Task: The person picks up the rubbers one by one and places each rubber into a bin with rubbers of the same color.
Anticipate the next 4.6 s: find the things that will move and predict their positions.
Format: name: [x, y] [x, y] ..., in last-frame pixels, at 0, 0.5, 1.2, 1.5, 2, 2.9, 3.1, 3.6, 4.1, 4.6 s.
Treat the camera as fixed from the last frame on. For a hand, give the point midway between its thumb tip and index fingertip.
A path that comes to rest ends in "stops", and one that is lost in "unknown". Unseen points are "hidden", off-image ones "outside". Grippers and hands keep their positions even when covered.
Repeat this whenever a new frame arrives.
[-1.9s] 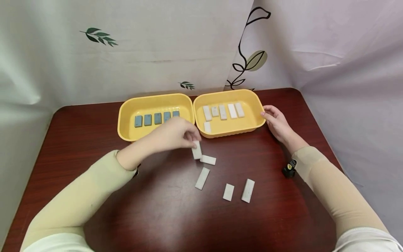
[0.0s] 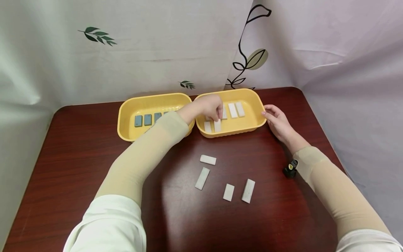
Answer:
left hand: [215, 120] [214, 119] [214, 119] [213, 118] [218, 116] [210, 159] [207, 160] [205, 161] [202, 163] [202, 163]

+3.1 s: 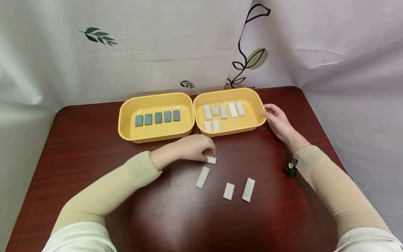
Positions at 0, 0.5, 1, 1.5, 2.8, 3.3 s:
white rectangular rubber: [209, 160] [209, 159] [208, 161] [207, 162] [226, 113] [225, 119]
left hand: [207, 159] [204, 160] [202, 162] [202, 163] [223, 109] [225, 113]

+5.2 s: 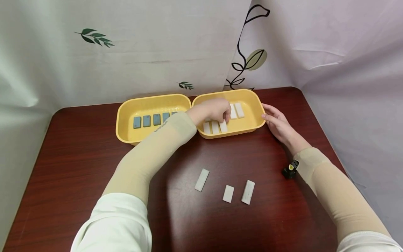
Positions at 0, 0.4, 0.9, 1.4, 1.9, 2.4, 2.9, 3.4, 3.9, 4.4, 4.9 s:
long white rubber: [201, 180] [201, 180] [201, 180] [201, 180] [202, 179] [201, 180] [199, 179] [196, 180] [202, 157] [219, 123] [230, 114]
left hand: [220, 120] [220, 121] [225, 118] [217, 148] [203, 176] [202, 181] [200, 181] [193, 181] [203, 156] [218, 118] [230, 105]

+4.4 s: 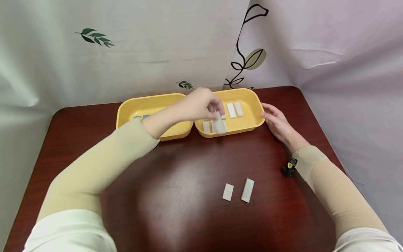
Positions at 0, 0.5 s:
long white rubber: [219, 122] [230, 113]
left hand: [218, 117] [229, 104]

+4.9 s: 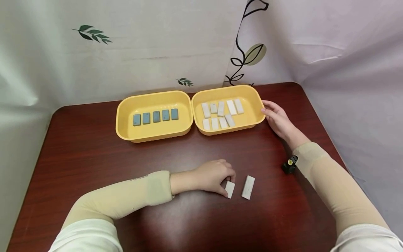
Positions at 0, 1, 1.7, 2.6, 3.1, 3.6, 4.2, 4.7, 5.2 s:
short white rubber: [229, 190] [228, 187] [240, 124] [241, 115] [240, 119] stops
left hand: [226, 193] [228, 187] [239, 119] [239, 110] [239, 115] [239, 115] [237, 116] [238, 114] [253, 133]

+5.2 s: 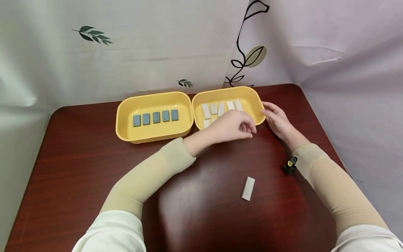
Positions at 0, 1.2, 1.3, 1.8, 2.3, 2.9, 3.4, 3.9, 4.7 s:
long white rubber: [249, 188] [248, 188] [248, 188] [248, 188] [246, 190] [245, 181] [247, 155] [248, 115] [250, 115]
left hand: [253, 135] [250, 187] [249, 187] [249, 188] [248, 186] [247, 176] [249, 149] [248, 106] [248, 107]

